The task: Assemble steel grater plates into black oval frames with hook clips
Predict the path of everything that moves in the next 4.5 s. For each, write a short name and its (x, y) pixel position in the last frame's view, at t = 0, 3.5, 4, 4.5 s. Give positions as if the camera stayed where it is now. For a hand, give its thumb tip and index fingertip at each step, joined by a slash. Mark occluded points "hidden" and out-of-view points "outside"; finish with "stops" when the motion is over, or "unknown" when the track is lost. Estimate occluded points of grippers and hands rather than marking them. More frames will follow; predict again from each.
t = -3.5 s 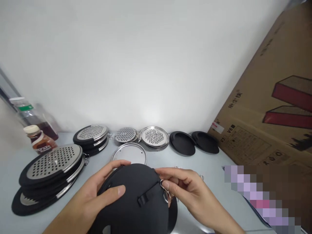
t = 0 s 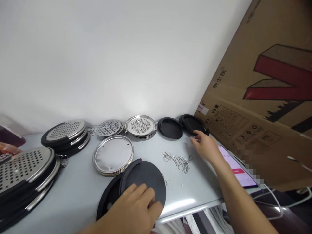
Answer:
black oval frame: (143, 184) (180, 130) (176, 125) (176, 125)
black oval frame: (110, 195) (129, 190) (135, 193) (141, 197)
left hand: (153, 228)/(153, 212) (155, 204)/(153, 195) unknown
right hand: (191, 139)/(192, 133) (187, 136)/(191, 140) (180, 138)/(181, 136) (162, 213)/(162, 160)

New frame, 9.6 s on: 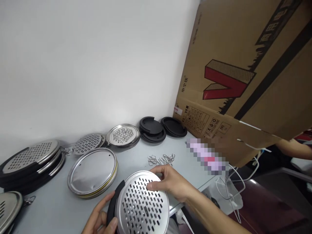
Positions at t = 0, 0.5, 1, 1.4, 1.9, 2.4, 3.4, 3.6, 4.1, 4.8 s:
perforated steel grater plate: (143, 205) (161, 138) (135, 151) (134, 155) (120, 150) (126, 140) (118, 133) stops
gold and white metal dish: hidden (152, 138) (126, 152) (123, 155) (89, 148) (92, 172) (84, 176) stops
black oval frame: (17, 174) (17, 174) (17, 174) (17, 174) (17, 174) (17, 174) (17, 174) (17, 174) (17, 174) (72, 192)
perforated steel grater plate: (31, 155) (31, 155) (31, 155) (31, 155) (31, 155) (31, 155) (31, 155) (31, 155) (34, 157) (93, 159)
right hand: (148, 188)/(147, 179) (169, 131)/(166, 126) unknown

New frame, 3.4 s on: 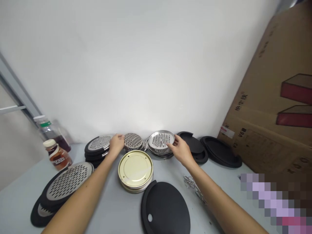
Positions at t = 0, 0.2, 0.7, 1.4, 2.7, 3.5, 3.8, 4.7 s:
black oval frame: (93, 151) (93, 151) (94, 151) (133, 178) (170, 209) stops
perforated steel grater plate: (100, 143) (100, 143) (103, 142) (146, 157) (172, 157) (189, 164) (173, 160) (162, 140)
red and silver metal dish: hidden hidden hidden hidden (164, 156) (174, 164) (139, 146) (139, 168)
pale lilac perforated disc: hidden hidden hidden hidden hidden hidden (141, 146) (139, 167)
left hand: (126, 133)/(124, 131) (128, 136)/(127, 133) (95, 140)/(88, 147) (131, 139)/(129, 134) (171, 171)/(164, 145) (178, 171)/(174, 150) (128, 135)/(140, 133) (133, 156)/(133, 148)
right hand: (166, 142)/(170, 134) (169, 147)/(173, 135) (179, 165)/(178, 157) (164, 155)/(168, 140) unknown

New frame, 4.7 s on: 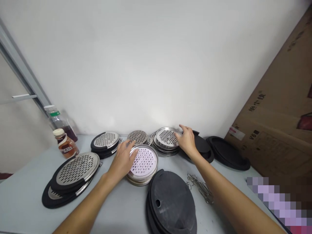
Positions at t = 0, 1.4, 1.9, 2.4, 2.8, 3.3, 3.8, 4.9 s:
pale lilac perforated disc: (143, 161) (140, 162) (140, 162) (140, 162) (139, 161) (142, 161) (145, 160) (138, 136)
left hand: (138, 151)/(137, 143) (134, 148)/(136, 149) (135, 148)/(136, 152) (136, 148)/(135, 152) (136, 146)/(137, 150) (142, 172)/(145, 150) (141, 175)/(148, 149) (97, 140)/(92, 136)
right hand: (175, 132)/(177, 126) (150, 151)/(148, 151) (149, 150)/(147, 152) (149, 151)/(146, 152) (148, 151)/(147, 152) (150, 149)/(147, 151) (159, 148)/(155, 146) (178, 155)/(175, 154)

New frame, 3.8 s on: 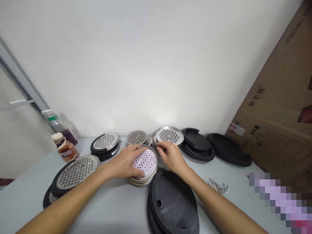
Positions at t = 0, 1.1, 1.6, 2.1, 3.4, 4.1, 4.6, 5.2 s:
pale lilac perforated disc: (145, 161) (138, 136) stops
black oval frame: (59, 190) (59, 190) (99, 191) (152, 193) (193, 203) stops
perforated steel grater plate: (78, 172) (78, 172) (112, 170) (171, 167) (219, 147) (218, 159) (215, 151) (192, 151)
grey steel dish: hidden hidden hidden hidden (197, 151) (188, 161) (196, 151) (156, 137)
left hand: (142, 176)/(148, 150) (96, 143)/(91, 138) unknown
right hand: (159, 148)/(155, 146) (178, 155)/(175, 153) (179, 149)/(177, 150) (160, 166)/(164, 140) (216, 135)/(190, 138) (216, 144)/(187, 143) (217, 145)/(193, 140) (213, 138)/(187, 137)

